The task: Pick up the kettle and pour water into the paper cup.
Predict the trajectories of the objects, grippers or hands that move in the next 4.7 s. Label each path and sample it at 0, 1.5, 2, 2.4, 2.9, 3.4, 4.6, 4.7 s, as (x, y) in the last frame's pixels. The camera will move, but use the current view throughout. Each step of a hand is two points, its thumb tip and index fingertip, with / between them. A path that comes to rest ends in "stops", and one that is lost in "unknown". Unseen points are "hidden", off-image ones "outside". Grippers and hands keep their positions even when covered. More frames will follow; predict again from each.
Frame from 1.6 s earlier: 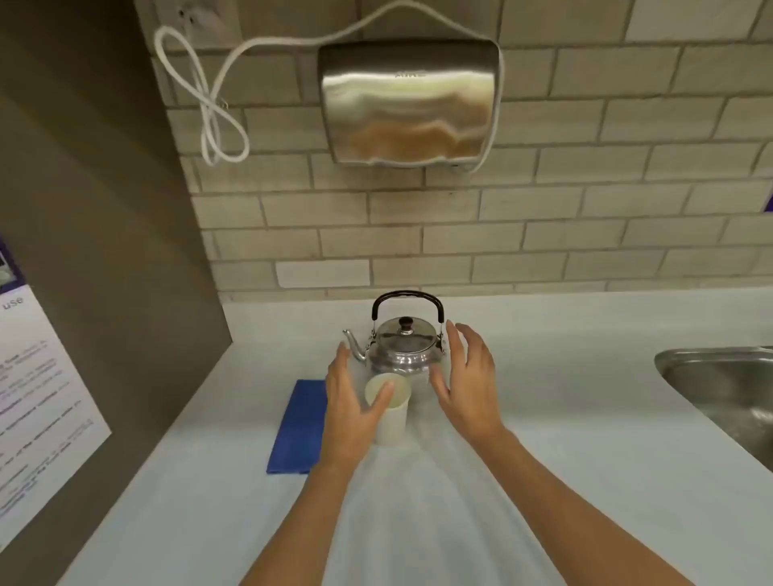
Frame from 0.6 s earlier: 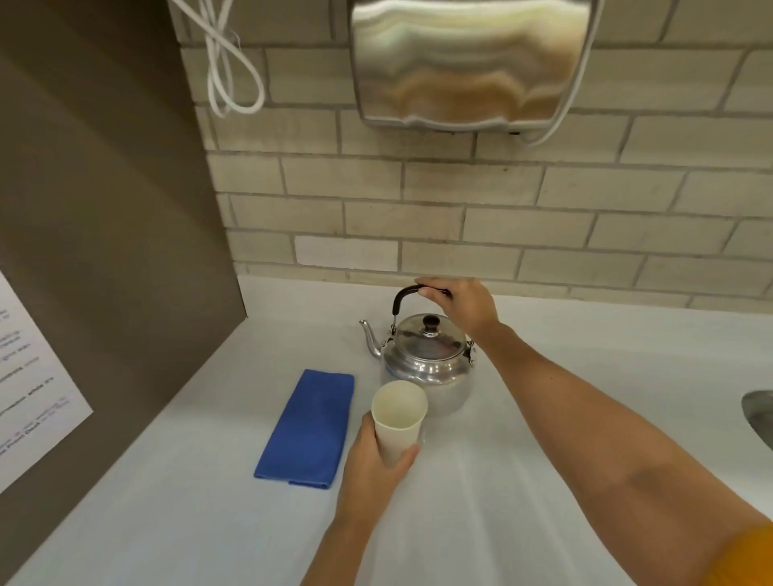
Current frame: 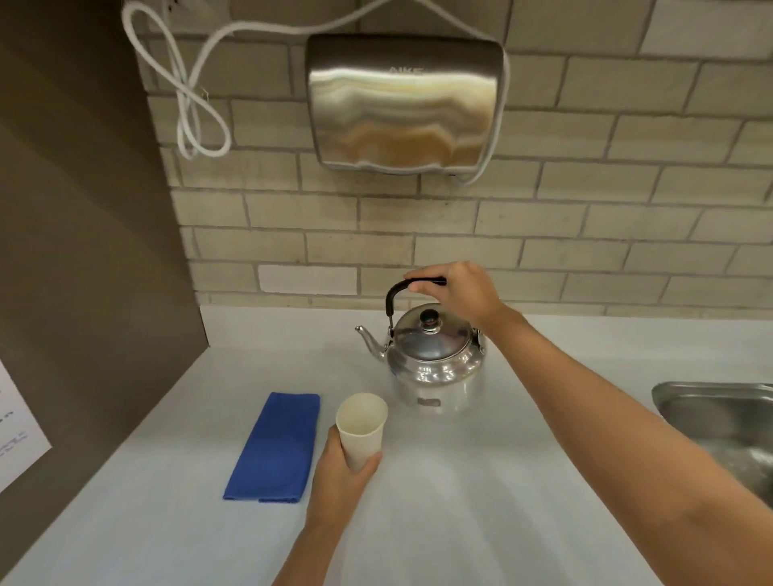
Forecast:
silver metal kettle with black handle: (434, 359) (474, 396) (473, 393) (474, 393) (472, 390) (470, 390) stops
right hand: (408, 285)/(406, 275) (384, 337)/(378, 326) (385, 335)/(376, 325) (385, 334)/(378, 324) (383, 335)/(376, 324) (381, 335)/(373, 323) stops

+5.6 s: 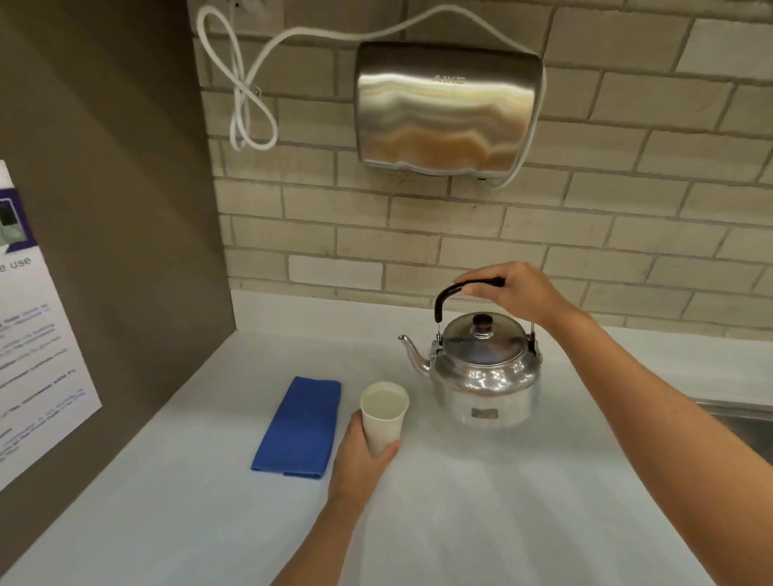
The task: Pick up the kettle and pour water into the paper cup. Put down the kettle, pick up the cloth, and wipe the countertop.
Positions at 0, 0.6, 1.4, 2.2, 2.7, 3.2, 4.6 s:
silver metal kettle with black handle: (484, 369) (419, 369) stops
folded blue cloth: (301, 426) (301, 426) (301, 426) (209, 483) (272, 542) outside (508, 479)
left hand: (403, 441)/(375, 411) (403, 441)/(373, 410) (353, 448)/(344, 402) (236, 458)/(234, 421) (295, 514)/(280, 469) (451, 577)/(419, 512) (524, 449)/(510, 421)
right hand: (460, 288)/(454, 279) (410, 303)/(408, 299) (442, 449)/(437, 420) (440, 474)/(442, 452) (451, 487)/(447, 466) (519, 504)/(513, 478) (574, 474)/(569, 440)

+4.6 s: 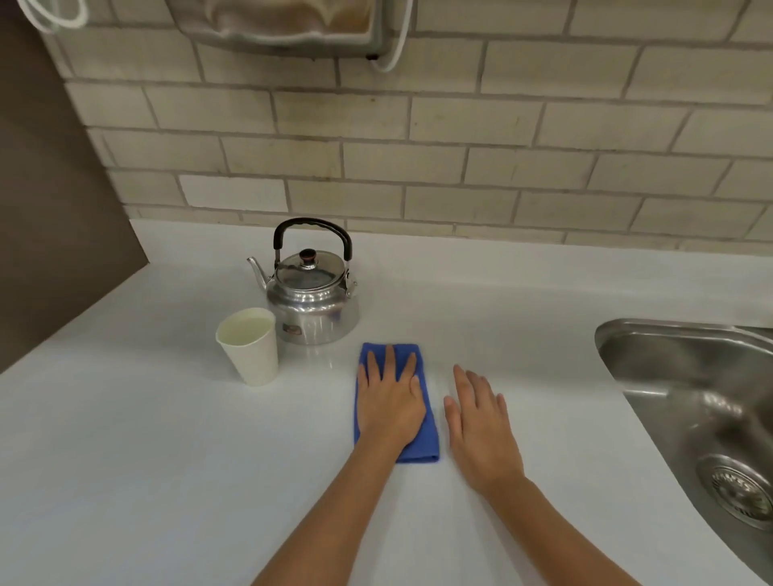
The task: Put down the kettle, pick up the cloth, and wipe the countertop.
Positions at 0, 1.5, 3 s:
folded blue cloth: (395, 402) (181, 517) (168, 362)
left hand: (412, 373)/(406, 345) (200, 473)/(190, 431) (199, 344)/(209, 318)
right hand: (452, 396)/(457, 363) (338, 411)/(346, 381) (341, 358)/(353, 342)

